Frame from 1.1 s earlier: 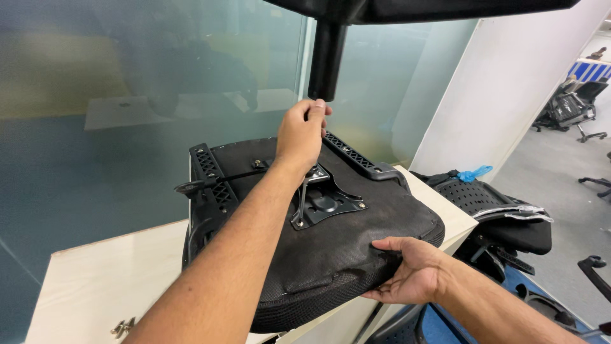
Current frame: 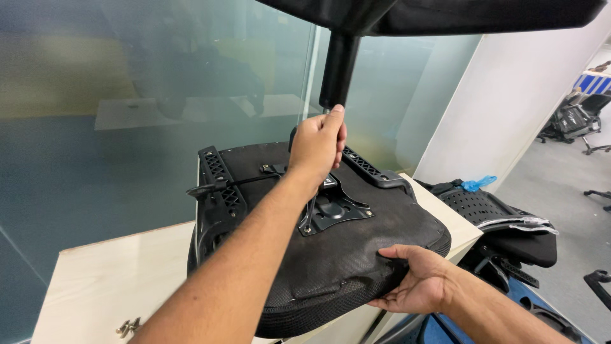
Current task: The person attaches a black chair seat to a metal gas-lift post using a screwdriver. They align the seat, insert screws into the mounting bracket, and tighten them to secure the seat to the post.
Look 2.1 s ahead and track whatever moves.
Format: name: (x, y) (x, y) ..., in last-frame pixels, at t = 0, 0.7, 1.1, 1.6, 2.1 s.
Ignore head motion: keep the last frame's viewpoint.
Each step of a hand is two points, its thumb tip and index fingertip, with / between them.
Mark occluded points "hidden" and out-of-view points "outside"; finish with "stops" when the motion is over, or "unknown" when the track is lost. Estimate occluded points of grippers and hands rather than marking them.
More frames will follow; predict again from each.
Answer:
black-handled screwdriver: (314, 183) (311, 174) (305, 152) (301, 202) (419, 225)
left hand: (339, 109)/(340, 138) (322, 116)/(318, 139) (305, 63)/(308, 100) (304, 138)/(312, 142) (215, 129)/(222, 133)
right hand: (380, 252)/(365, 274) (378, 248)/(365, 271) (378, 247)/(363, 269) (401, 260)/(416, 275) (401, 224)/(407, 240)

